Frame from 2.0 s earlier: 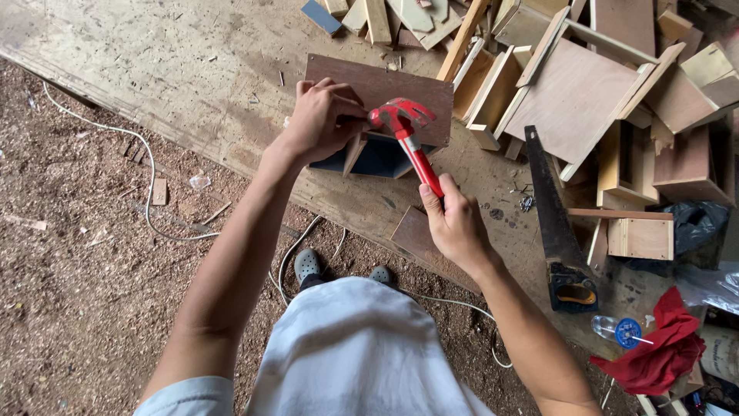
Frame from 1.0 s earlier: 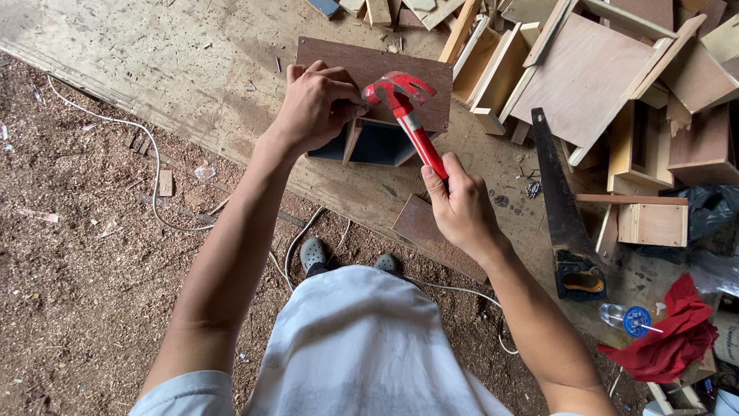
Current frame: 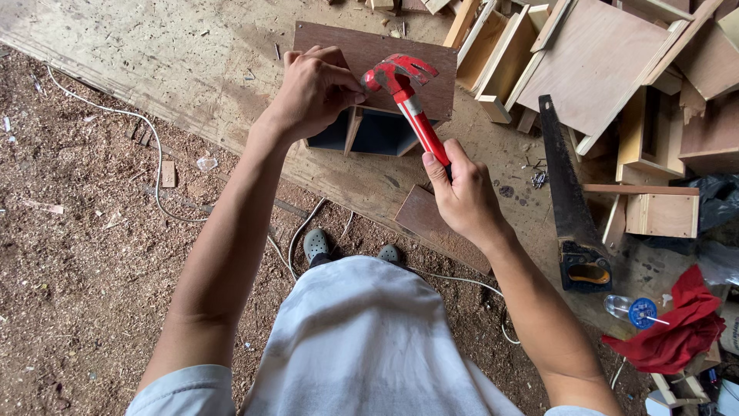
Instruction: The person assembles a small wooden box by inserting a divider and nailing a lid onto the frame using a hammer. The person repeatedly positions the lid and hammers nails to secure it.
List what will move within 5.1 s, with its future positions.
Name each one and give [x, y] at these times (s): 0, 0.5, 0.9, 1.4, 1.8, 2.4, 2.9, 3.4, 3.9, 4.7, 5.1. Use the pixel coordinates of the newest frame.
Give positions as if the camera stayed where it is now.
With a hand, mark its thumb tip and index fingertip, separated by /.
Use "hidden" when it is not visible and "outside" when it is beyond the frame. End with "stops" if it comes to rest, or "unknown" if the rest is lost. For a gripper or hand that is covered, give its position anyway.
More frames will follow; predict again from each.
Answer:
red claw hammer: [413, 112] [412, 112] [412, 117] [419, 118] [413, 122] [413, 127] [420, 111] [406, 131] [409, 130] [433, 116] [410, 135]
right hand: [425, 156]/[436, 169] [425, 156]/[435, 167] [426, 160]/[433, 171] [431, 162]/[434, 170] [426, 167]/[436, 177] [424, 169]/[427, 180] [431, 161]/[445, 175] [418, 172]/[429, 186] [423, 169]/[425, 181] [439, 163]/[442, 173] [421, 170]/[429, 184]

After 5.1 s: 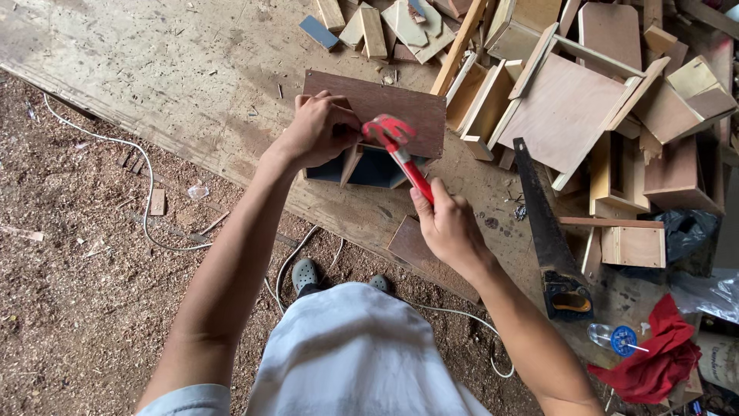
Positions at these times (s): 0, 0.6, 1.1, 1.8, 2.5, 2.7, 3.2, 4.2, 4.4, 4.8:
red claw hammer: [404, 161] [406, 152] [402, 160] [420, 158] [402, 156] [403, 159] [422, 155] [413, 146] [426, 139] [472, 103]
left hand: [357, 137]/[359, 136] [358, 139]/[360, 137] [355, 141]/[360, 137] [356, 138]/[362, 135] [356, 139]/[362, 132] [357, 139]/[363, 132] [358, 137]/[362, 131] [358, 139]/[364, 131] [353, 139]/[359, 128] [365, 164]/[347, 159]
right hand: [415, 191]/[422, 205] [419, 190]/[427, 204] [416, 197]/[422, 211] [425, 188]/[427, 192] [417, 192]/[425, 206] [417, 195]/[425, 208] [429, 190]/[436, 206] [425, 185]/[430, 202] [436, 176]/[445, 197] [464, 122]/[456, 137]

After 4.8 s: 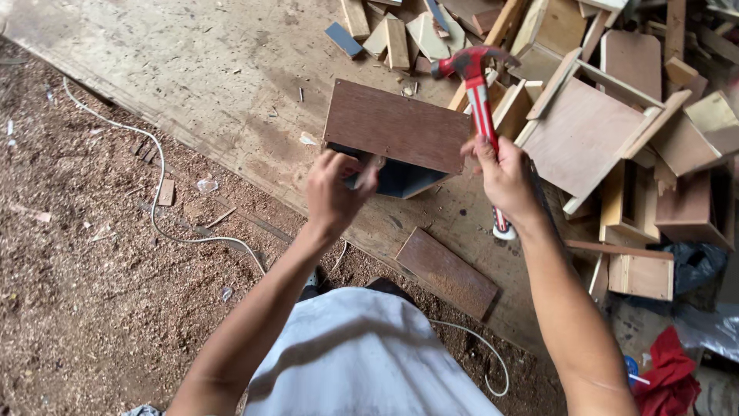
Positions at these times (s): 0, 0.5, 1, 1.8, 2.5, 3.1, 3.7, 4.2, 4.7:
red claw hammer: [484, 121] [461, 89] [464, 85] [401, 105] [397, 115] [410, 109] [442, 143] [435, 152] [431, 151]
brown wooden box with divider: [391, 138] [385, 134] [387, 142] [385, 162] [390, 169] [392, 169] [381, 132] [380, 121] [377, 122]
left hand: [373, 171]/[355, 164] [373, 165]/[366, 153] [390, 160]/[371, 144] [388, 168]/[381, 164] [392, 173]/[384, 172] [398, 174]/[390, 170] [381, 157]/[367, 148] [374, 145]/[365, 150] [372, 146]/[363, 149]
right hand: [475, 139]/[465, 152] [439, 127]/[456, 123] [462, 99]/[459, 113] [415, 108]/[434, 120] [417, 117]/[426, 125] [429, 113]/[433, 121] [452, 167]/[458, 176] [438, 175]/[438, 183] [433, 179]/[430, 188]

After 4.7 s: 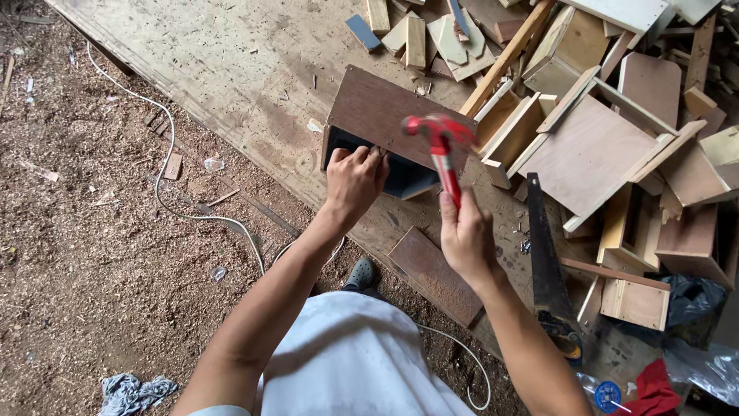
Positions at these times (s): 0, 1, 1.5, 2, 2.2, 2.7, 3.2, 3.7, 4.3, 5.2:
red claw hammer: [445, 166] [470, 171] [455, 173] [448, 175] [424, 167] [456, 163] [440, 175] [438, 168] [436, 160] [430, 168]
right hand: [444, 195]/[440, 202] [467, 200]/[461, 206] [446, 195]/[441, 192] [445, 196]/[445, 198] [433, 198]/[437, 209] [455, 192]/[453, 197] [444, 198]/[441, 192] [442, 193]/[442, 194] [437, 185]/[441, 191] [436, 195]/[443, 206]

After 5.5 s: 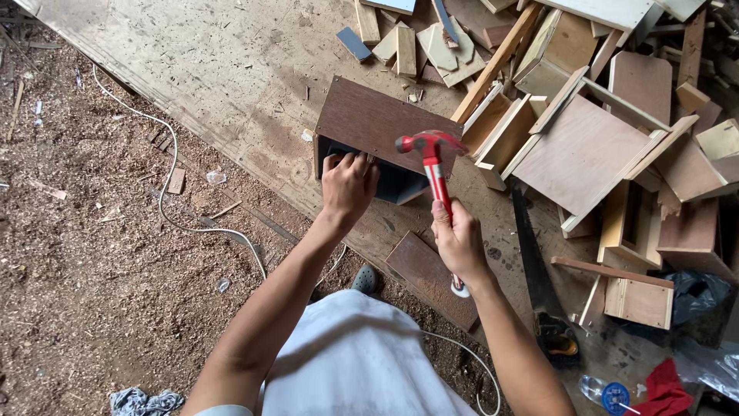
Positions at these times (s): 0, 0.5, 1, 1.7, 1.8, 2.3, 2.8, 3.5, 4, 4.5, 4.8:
red claw hammer: [438, 183] [456, 185] [453, 181] [455, 170] [455, 171] [497, 187] [499, 156] [493, 192] [478, 207] [456, 224] [459, 228]
brown wooden box with divider: [385, 139] [387, 137] [387, 142] [386, 138] [385, 138] [384, 131] [386, 137] [387, 134] [395, 136] [400, 134] [407, 133]
left hand: [376, 165]/[367, 163] [375, 157]/[369, 155] [378, 165]/[373, 163] [381, 165]/[368, 163] [378, 161]/[369, 167] [377, 164]/[370, 166] [362, 125]/[352, 85] [362, 118]/[353, 83] [362, 153]/[367, 99] [387, 163]/[362, 112] [375, 146]/[363, 120]
right hand: [435, 205]/[433, 220] [447, 202]/[437, 215] [443, 199]/[432, 212] [448, 196]/[438, 210] [445, 197]/[436, 210] [469, 203]/[464, 216] [431, 183]/[457, 170] [455, 197]/[458, 208] [455, 214]/[450, 218] [435, 226]/[437, 235] [439, 237]/[447, 242]

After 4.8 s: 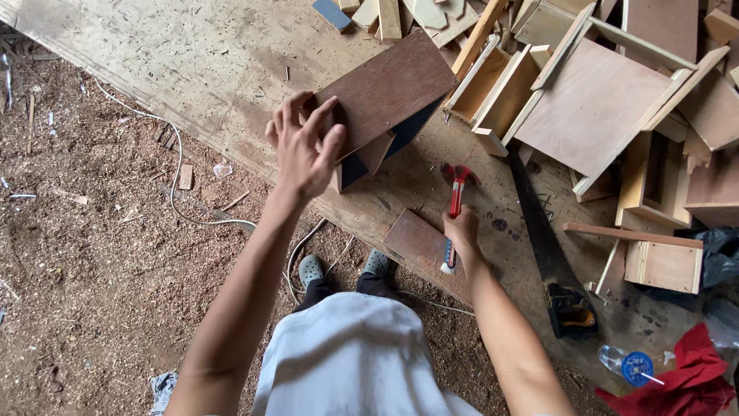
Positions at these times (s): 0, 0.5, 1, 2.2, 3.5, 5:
red claw hammer: [455, 206] [437, 223] [437, 223] [448, 201] [438, 138] [459, 184]
brown wooden box with divider: [378, 110] [375, 112] [366, 109] [345, 98] [346, 104] [341, 135]
left hand: [341, 130]/[330, 101] [315, 115]/[313, 92] [310, 112]/[309, 91] [329, 135]/[301, 95] [322, 121]/[284, 74] [314, 192]/[309, 187]
right hand: [445, 212]/[453, 217] [420, 172]/[425, 159] [375, 146]/[400, 115] [440, 207]/[450, 200] [449, 167]/[456, 184] [450, 189]/[451, 200]

